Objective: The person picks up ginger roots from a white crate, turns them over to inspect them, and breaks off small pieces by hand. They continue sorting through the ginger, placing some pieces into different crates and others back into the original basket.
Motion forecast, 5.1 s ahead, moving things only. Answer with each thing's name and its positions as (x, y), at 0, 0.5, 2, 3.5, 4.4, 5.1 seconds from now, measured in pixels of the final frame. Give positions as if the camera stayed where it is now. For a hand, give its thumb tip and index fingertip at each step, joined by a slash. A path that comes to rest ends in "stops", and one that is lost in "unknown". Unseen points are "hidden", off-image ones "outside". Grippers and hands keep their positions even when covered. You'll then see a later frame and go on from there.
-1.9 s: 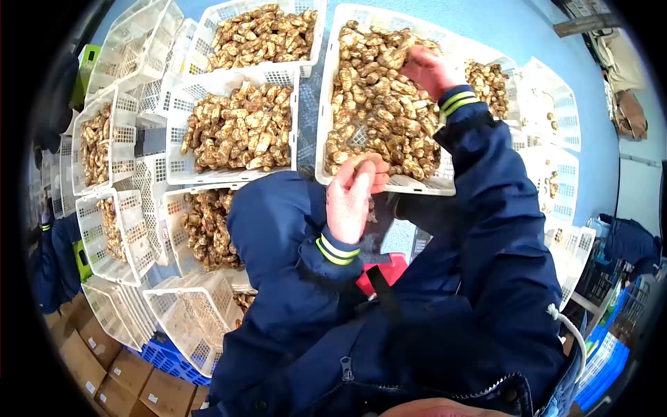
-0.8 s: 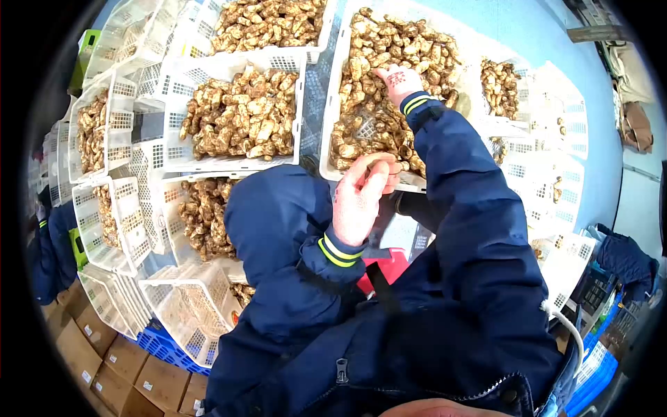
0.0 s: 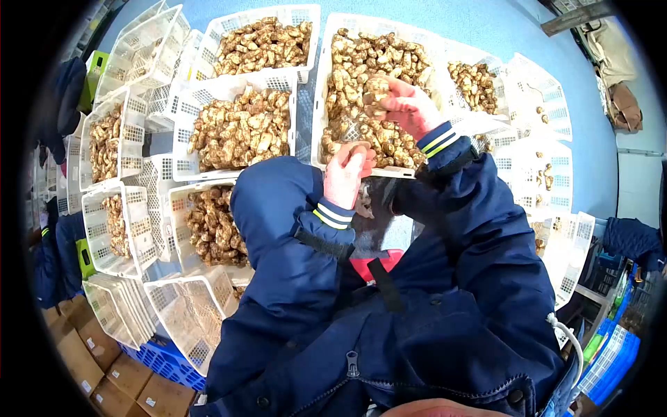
left hand: (361, 149)/(366, 142) (362, 143)/(370, 137) (364, 144)/(370, 139) (364, 141)/(372, 137) (358, 145)/(364, 138) (246, 114)/(253, 97)
right hand: (388, 98)/(377, 76) (367, 74)/(372, 62) (391, 86)/(368, 75) (374, 109)/(376, 102) (375, 97)/(364, 85) (357, 87)/(351, 85)

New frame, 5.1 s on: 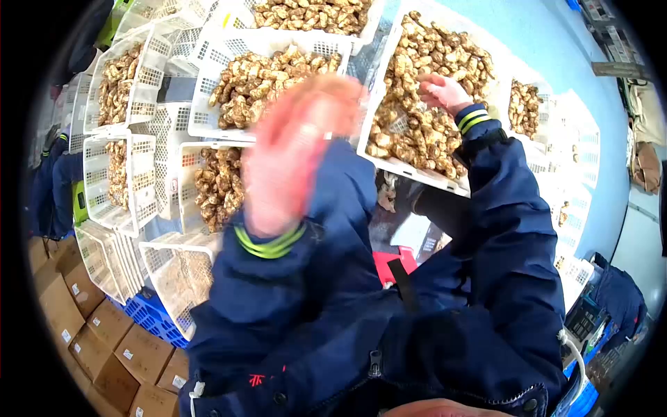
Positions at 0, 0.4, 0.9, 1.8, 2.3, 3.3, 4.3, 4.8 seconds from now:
thick brown-tipped ginger root: hidden hidden (326, 67) (441, 67) (499, 144) (478, 142) (474, 140) (480, 140)
left hand: (330, 100)/(339, 75) (323, 83)/(324, 81) (336, 66)/(329, 61) (431, 43)/(446, 50) (491, 137)/(498, 129) (490, 142)/(490, 128) (466, 117)/(464, 117) (474, 126)/(468, 118)
right hand: (423, 82)/(415, 76) (432, 89)/(425, 86) (406, 60)/(410, 47) (493, 123)/(453, 108) (506, 177)/(513, 161) (483, 168)/(475, 156) (493, 151)/(472, 156) (484, 159)/(487, 145)

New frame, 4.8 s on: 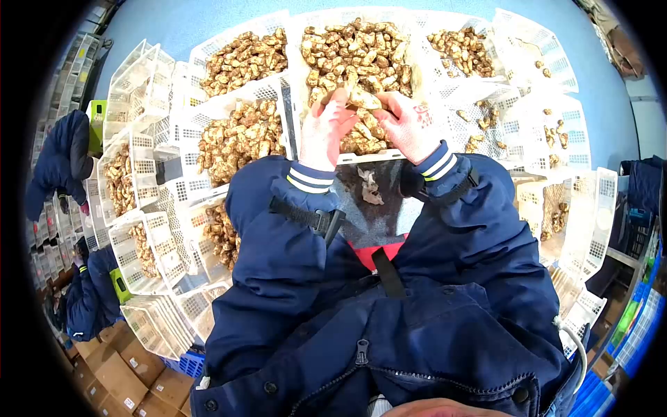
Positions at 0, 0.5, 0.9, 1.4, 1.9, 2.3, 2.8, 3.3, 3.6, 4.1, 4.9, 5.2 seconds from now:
thick brown-tipped ginger root: (361, 99) (362, 106) (356, 108) (352, 110) (350, 114) (350, 112) (348, 111) (349, 113) (350, 113) (353, 108) (504, 43) hidden
left hand: (336, 93)/(341, 90) (338, 95)/(340, 86) (344, 103)/(342, 87) (347, 105)/(347, 92) (349, 104)/(341, 95) (344, 101)/(342, 96) (349, 108)/(336, 88) (355, 108)/(345, 94) (357, 107)/(340, 85) (347, 96)/(345, 86) (357, 108)/(364, 107) (348, 104)/(357, 102)
right hand: (378, 113)/(376, 99) (382, 110)/(376, 92) (373, 117)/(380, 105) (375, 124)/(379, 116) (376, 121)/(376, 119) (390, 111)/(378, 109) (373, 128)/(371, 111) (373, 126)/(379, 120) (376, 125)/(386, 120) (399, 120)/(389, 117) (506, 43)/(492, 41) (443, 44)/(431, 46)

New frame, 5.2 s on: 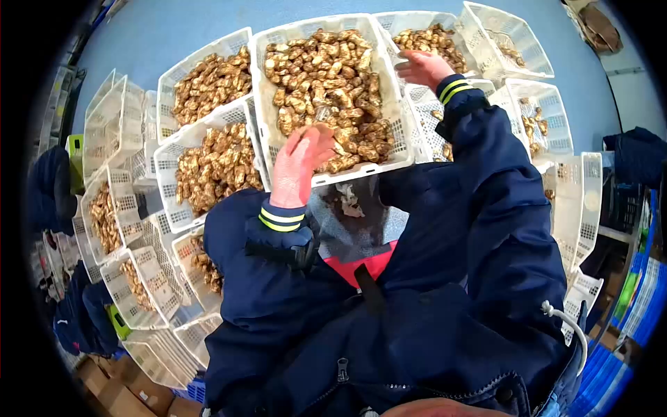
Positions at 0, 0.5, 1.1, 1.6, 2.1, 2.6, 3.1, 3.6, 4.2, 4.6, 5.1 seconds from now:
slender pale ginger root: hidden (334, 88) (320, 108) (330, 115) (325, 109) (312, 115) (326, 112) (340, 113) hidden hidden hidden
left hand: (310, 130)/(321, 125) (313, 131)/(325, 125) (306, 132)/(313, 122) (313, 126)/(336, 125) (317, 132)/(313, 106) (318, 132)/(297, 114) (318, 134)/(310, 119) (320, 138)/(322, 130) (335, 144)/(340, 135) (319, 146)/(324, 133) (330, 148)/(335, 133)
right hand: (408, 49)/(396, 52) (336, 89)/(333, 76) (322, 117)/(314, 79) (336, 107)/(318, 81) (326, 118)/(318, 78) (325, 117)/(314, 81) (334, 109)/(325, 85) (349, 104)/(333, 88) (410, 78)/(408, 76) (333, 77)/(327, 72) (333, 99)/(324, 96)

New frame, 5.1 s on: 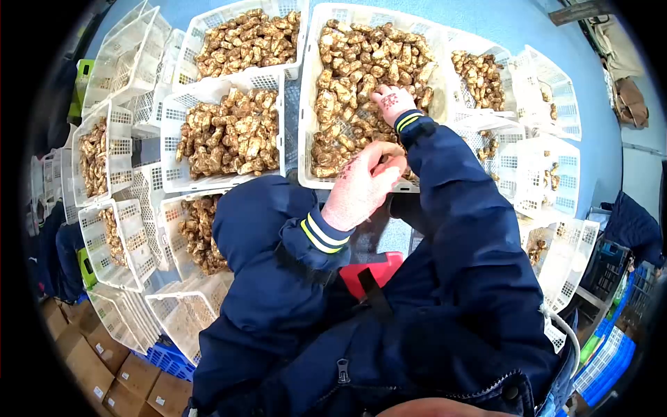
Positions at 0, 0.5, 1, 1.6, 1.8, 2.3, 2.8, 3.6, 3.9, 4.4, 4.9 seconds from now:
small tan ginger root: hidden hidden hidden hidden hidden (380, 79) (381, 77) (507, 101) hidden hidden hidden
thick pale ginger root: hidden hidden hidden hidden hidden hidden hidden hidden hidden (326, 97) (396, 118)
left hand: (397, 167)/(402, 151) (380, 147)/(384, 139) (370, 146)/(375, 133) (367, 139)/(375, 133) (367, 141)/(374, 134) (380, 150)/(385, 143) (355, 130)/(349, 115) (374, 136)/(394, 144) (409, 160)/(413, 169) (346, 138)/(363, 140) (366, 136)/(374, 127)
right hand: (383, 101)/(375, 94) (357, 101)/(360, 93) (392, 94)/(378, 79) (361, 82)/(384, 78) (375, 77)/(383, 77) (367, 80)/(381, 78) (376, 77)/(380, 66) (512, 98)/(502, 86) (516, 73)/(509, 68) (325, 93)/(328, 87) (408, 139)/(400, 85)

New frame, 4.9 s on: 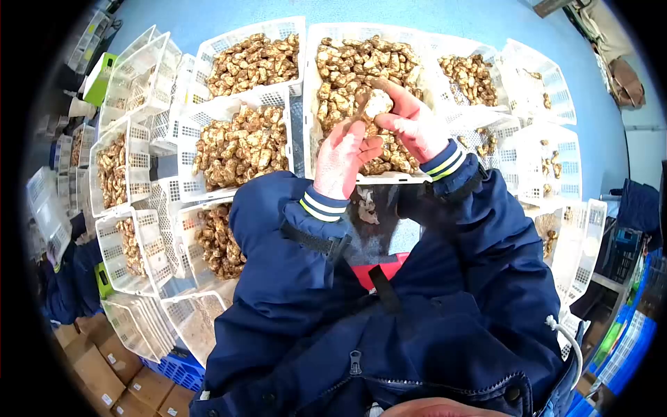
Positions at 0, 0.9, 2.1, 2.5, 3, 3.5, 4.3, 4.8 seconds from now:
thick pale ginger root: (376, 104) (357, 119) hidden hidden hidden hidden hidden hidden
long golden ginger root: hidden hidden hidden hidden (334, 97) (351, 113) (306, 78) hidden
left hand: (356, 123)/(363, 118) (333, 107)/(357, 101) (370, 130)/(385, 131) (333, 118)/(351, 118) (339, 119)/(354, 118) (330, 119)/(334, 114) (359, 132)/(376, 137) (334, 120)/(351, 121)
right hand: (386, 117)/(378, 79) (378, 126)/(374, 100) (428, 57)/(418, 58) (337, 99)/(337, 89) (341, 101)/(338, 92) (379, 95)/(364, 91) (336, 62)/(330, 59) (333, 119)/(333, 117)

